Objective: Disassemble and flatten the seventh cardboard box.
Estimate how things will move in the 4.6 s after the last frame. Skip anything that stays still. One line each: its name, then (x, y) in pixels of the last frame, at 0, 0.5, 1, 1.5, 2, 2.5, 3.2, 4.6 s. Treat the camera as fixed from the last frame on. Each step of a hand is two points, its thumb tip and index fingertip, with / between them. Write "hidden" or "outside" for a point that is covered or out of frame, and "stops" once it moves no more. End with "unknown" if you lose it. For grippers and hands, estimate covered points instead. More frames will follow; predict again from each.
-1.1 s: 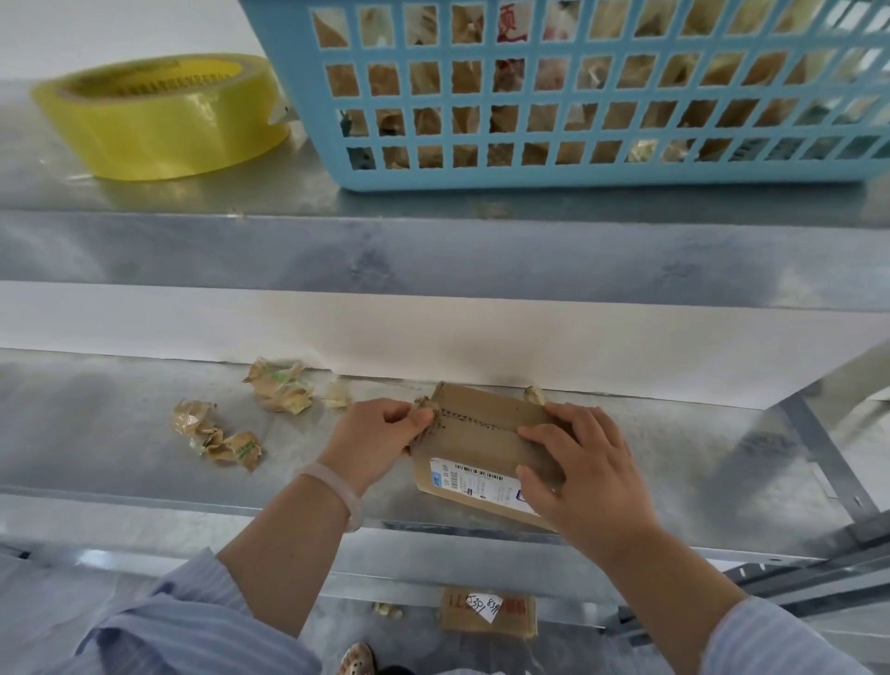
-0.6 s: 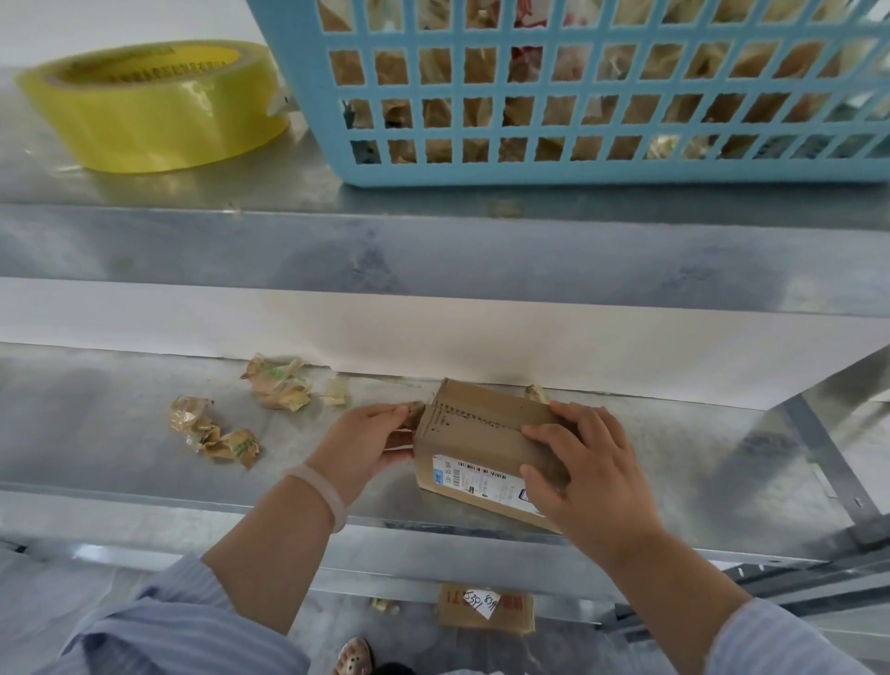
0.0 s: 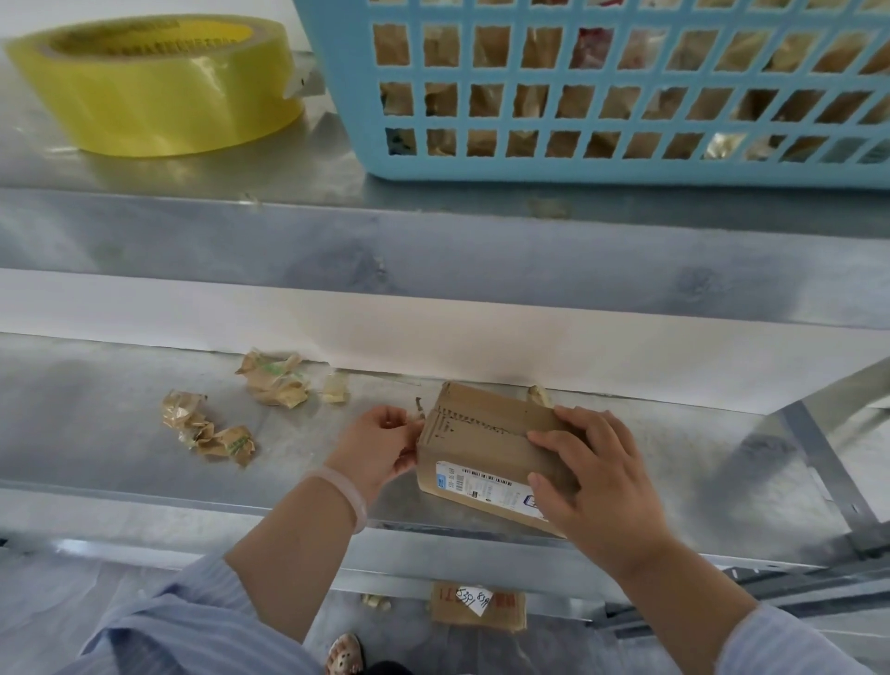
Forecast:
small brown cardboard box: (494, 455) (494, 456) (497, 457) (517, 451) (521, 455) (524, 464) (534, 510) (427, 490)
small scrap of packing tape: (419, 412) (424, 422) (366, 417) (313, 413) stops
left hand: (421, 426)/(414, 427) (419, 436)/(412, 428) (356, 386)/(352, 372) (478, 457)/(475, 392) (436, 382)/(450, 421) (446, 430)/(466, 394) (471, 556)/(496, 498) (416, 468)/(420, 423)
right hand: (535, 474)/(537, 442) (536, 472)/(538, 440) (536, 477)/(538, 440) (564, 451)/(554, 487) (549, 469)/(604, 418) (599, 463)/(625, 398) (589, 513)/(604, 503) (444, 487)/(467, 432)

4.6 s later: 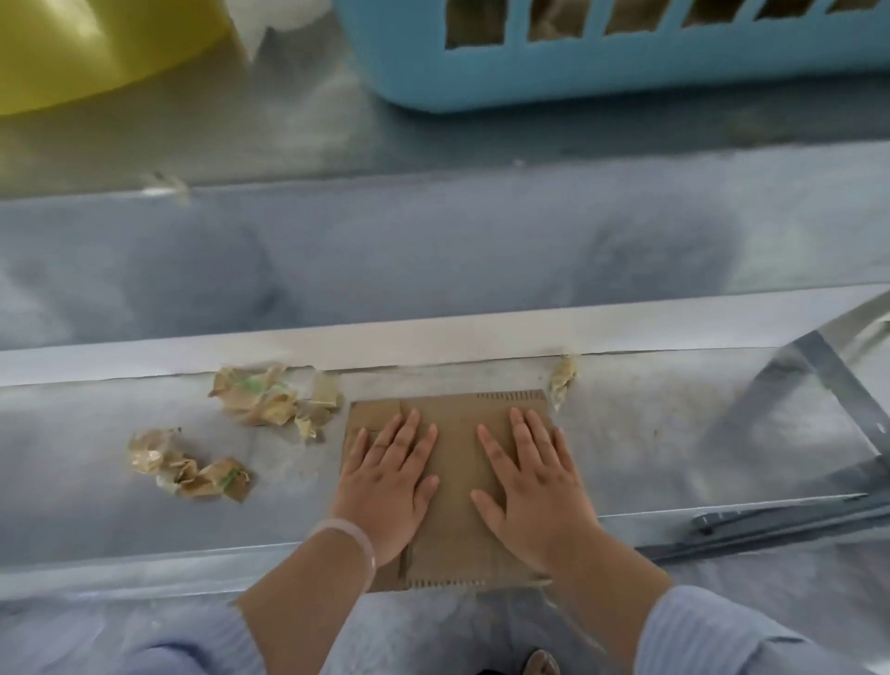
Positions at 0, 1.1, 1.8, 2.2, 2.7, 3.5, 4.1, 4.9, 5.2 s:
small brown cardboard box: (452, 490) (445, 449) (441, 450) (445, 452) (443, 454) (470, 518) outside outside outside
left hand: (436, 470)/(430, 417) (434, 461)/(423, 423) (438, 448)/(421, 387) (423, 458)/(413, 398) (427, 485)/(406, 410) (414, 552)/(374, 485) outside outside outside
right hand: (471, 486)/(483, 419) (455, 455)/(466, 402) (449, 449)/(475, 383) (484, 447)/(496, 388) (481, 458)/(513, 396) (545, 540)/(579, 472) (191, 637)/(221, 522) outside outside

